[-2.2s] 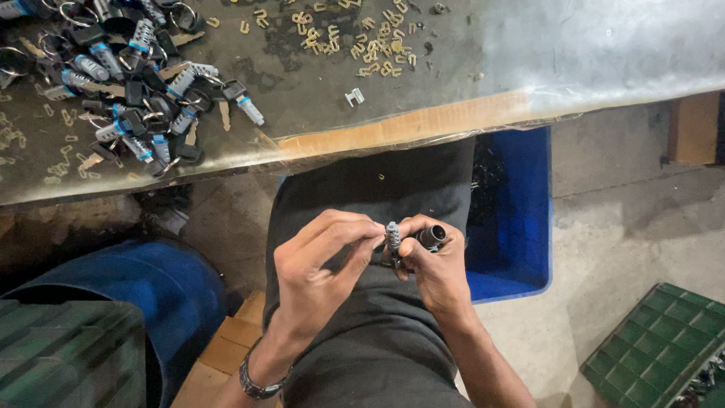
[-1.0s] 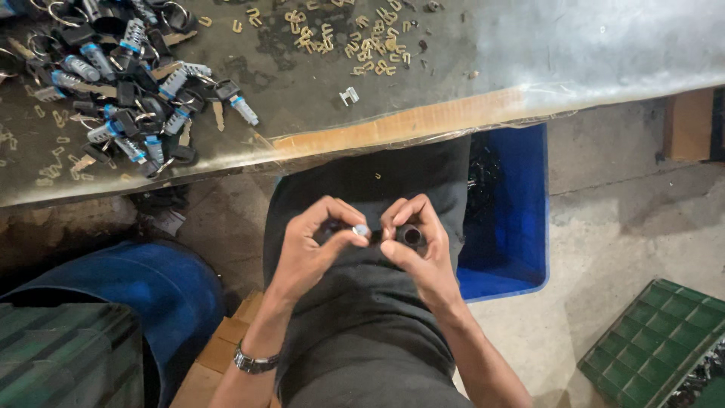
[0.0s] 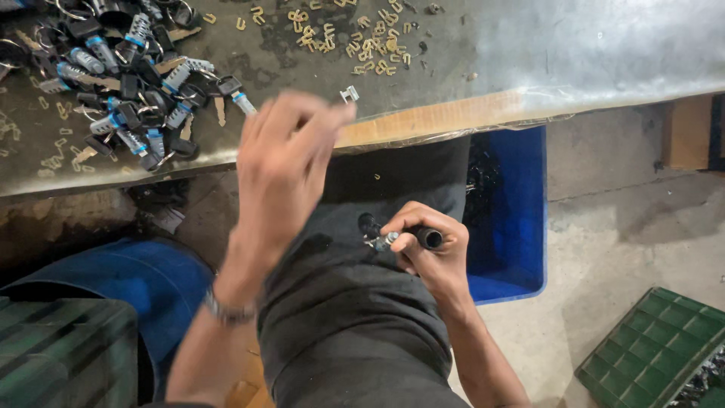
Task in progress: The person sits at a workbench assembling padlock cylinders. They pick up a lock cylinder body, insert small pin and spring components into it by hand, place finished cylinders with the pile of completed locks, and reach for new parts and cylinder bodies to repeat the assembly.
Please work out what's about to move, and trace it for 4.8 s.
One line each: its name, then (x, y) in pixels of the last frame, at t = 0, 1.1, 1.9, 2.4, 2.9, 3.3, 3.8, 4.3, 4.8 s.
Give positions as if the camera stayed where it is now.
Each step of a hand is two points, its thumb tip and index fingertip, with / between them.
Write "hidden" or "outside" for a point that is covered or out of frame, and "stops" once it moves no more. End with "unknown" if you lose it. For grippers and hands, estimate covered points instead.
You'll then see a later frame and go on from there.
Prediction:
grey and blue lock plug with keys: (386, 240) (409, 240) (386, 241) (374, 241) (374, 259) (350, 251) (374, 247) (371, 237) (379, 243)
black cylindrical lock housing: (428, 238) (420, 242) (417, 240) (414, 239) (416, 247) (406, 241) (411, 246) stops
left hand: (336, 142)/(347, 117) (404, 254)/(424, 229) (391, 259)/(418, 233) (370, 239)/(356, 200) (355, 270)/(373, 293) (344, 261)/(358, 275) (367, 257)/(373, 269) (360, 247)/(375, 268) (366, 249)/(379, 274)
right hand: (386, 236)/(390, 234) (387, 237)/(383, 229) (381, 238)/(382, 236) (383, 239)/(378, 238) (382, 248)/(376, 251) (405, 252)/(414, 224) (428, 230)/(420, 233) stops

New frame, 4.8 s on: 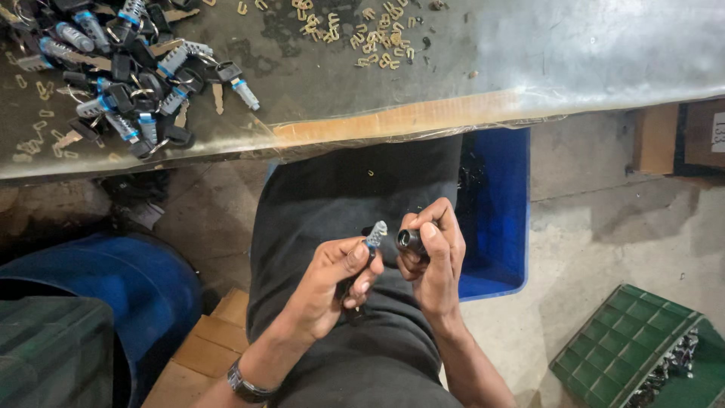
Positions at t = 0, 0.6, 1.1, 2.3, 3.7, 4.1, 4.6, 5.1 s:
grey and blue lock plug with keys: (374, 239) (395, 263) (405, 252) hidden hidden hidden hidden hidden
black cylindrical lock housing: (410, 240) (425, 256) (428, 247) (415, 249) hidden hidden hidden hidden
left hand: (360, 245)/(373, 270) (378, 271)/(370, 273) (396, 261)/(386, 268) (390, 263)/(394, 254) (368, 244)/(378, 235) (380, 283)/(400, 274) (363, 246)/(385, 244) (365, 242)/(386, 239)
right hand: (428, 224)/(419, 229) (422, 228)/(422, 246) (441, 217)/(433, 238) (413, 221)/(415, 238) unknown

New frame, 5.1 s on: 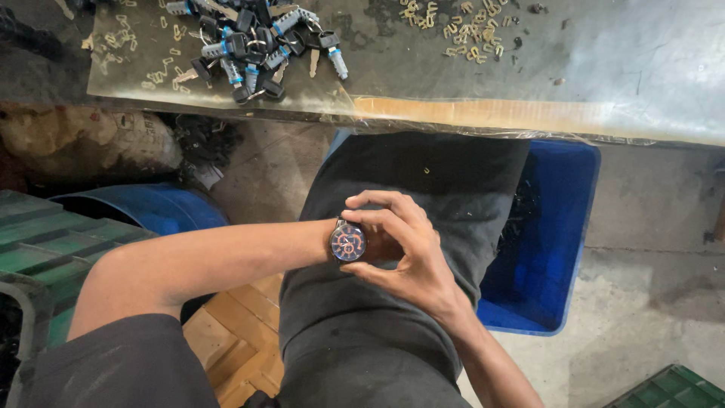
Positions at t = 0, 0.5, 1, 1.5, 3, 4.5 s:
left hand: (405, 239)/(426, 241) (406, 238)/(427, 238) (412, 238)/(432, 238) (413, 237)/(431, 238) (418, 238)/(434, 239) (386, 234)/(413, 234)
right hand: (351, 270)/(350, 215) (351, 269)/(367, 219) (355, 270)/(370, 222) (356, 271)/(374, 224) (359, 273)/(376, 225) (309, 262)/(319, 213)

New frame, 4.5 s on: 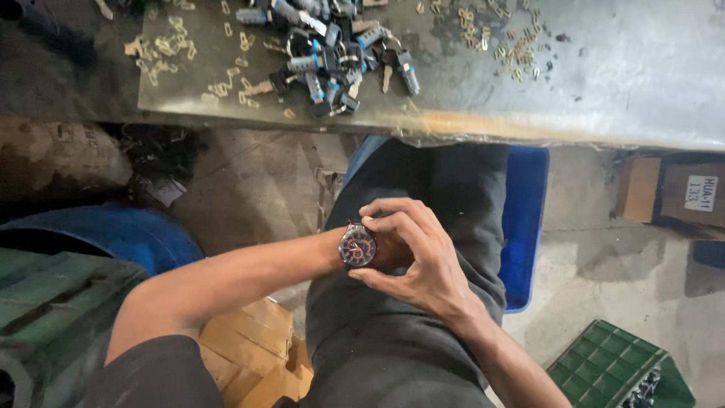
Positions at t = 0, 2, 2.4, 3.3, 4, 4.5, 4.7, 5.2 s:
grey and blue lock plug with keys: (409, 77) (409, 77) (409, 77) (409, 77) (409, 77) (409, 77) (435, 85) (514, 192)
left hand: (404, 238)/(427, 235) (496, 131)/(498, 121) (467, 150)/(465, 85) (434, 123)/(444, 92) (423, 184)/(428, 174) (388, 192)/(390, 184) (392, 185)/(392, 178) (413, 193)/(414, 187)
right hand: (359, 273)/(372, 224) (500, 390)/(521, 378) (456, 237)/(466, 226) (557, 44)/(572, 39) (460, 114)/(468, 93) (420, 90)/(440, 72) (404, 100)/(419, 84) (503, 188)/(484, 188)

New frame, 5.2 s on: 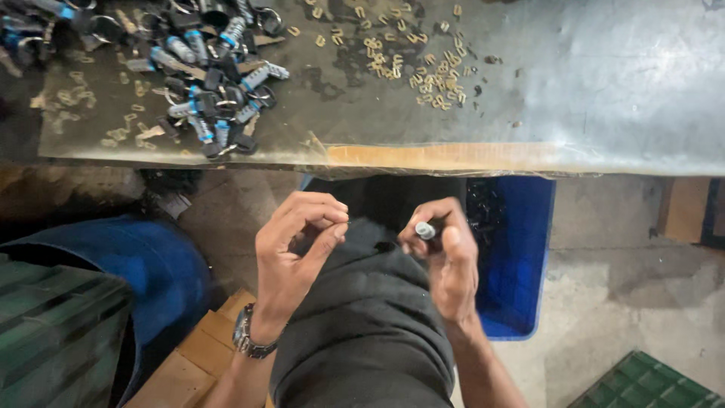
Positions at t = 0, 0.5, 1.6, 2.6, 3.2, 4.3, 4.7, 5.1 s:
grey and blue lock plug with keys: (425, 231) (408, 244) (395, 253) (378, 232) (393, 251) (495, 265) hidden hidden
black cylindrical lock housing: hidden hidden hidden hidden (440, 262) (511, 270) hidden hidden
left hand: (339, 225)/(338, 220) (378, 247)/(378, 239) (386, 263)/(382, 246) (372, 235)/(383, 219) (373, 260)/(383, 266) (332, 210)/(329, 201) (249, 69)/(254, 55) (273, 76)/(267, 59)
right hand: (438, 221)/(424, 219) (411, 255)/(411, 247) (491, 158)/(498, 143) outside (468, 249)/(444, 245) (518, 250)/(513, 258) (459, 234)/(463, 228) (378, 226)/(384, 214)

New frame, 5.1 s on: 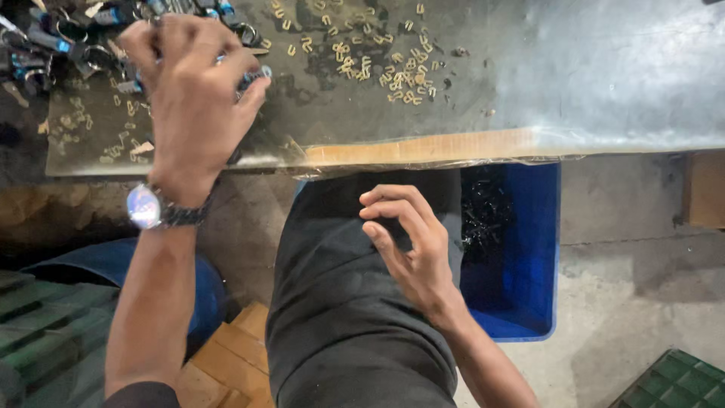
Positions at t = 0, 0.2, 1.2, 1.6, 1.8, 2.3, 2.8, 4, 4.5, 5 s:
grey and blue lock plug with keys: (258, 74) (241, 61) (394, 215) (392, 228) (391, 228) (383, 231) (383, 233) (330, 264) (358, 224) (376, 254)
black cylindrical lock housing: hidden hidden hidden hidden hidden hidden hidden hidden (427, 223) (418, 250)
left hand: (255, 88)/(248, 73) (245, 86)/(238, 75) (343, 181)/(304, 112) (342, 215)/(343, 205) (363, 229)/(366, 219) (372, 234)/(369, 226) (372, 239)/(370, 229) (337, 277)/(346, 270) (352, 240)/(375, 219) (371, 267)/(381, 269)
right hand: (363, 223)/(368, 211) (357, 214)/(372, 187) (401, 222)/(382, 219) (401, 238)/(392, 230) (401, 238)/(394, 236) (391, 242)/(392, 240) (390, 247)/(392, 244) outside (453, 226)/(425, 214) (431, 229)/(429, 238)

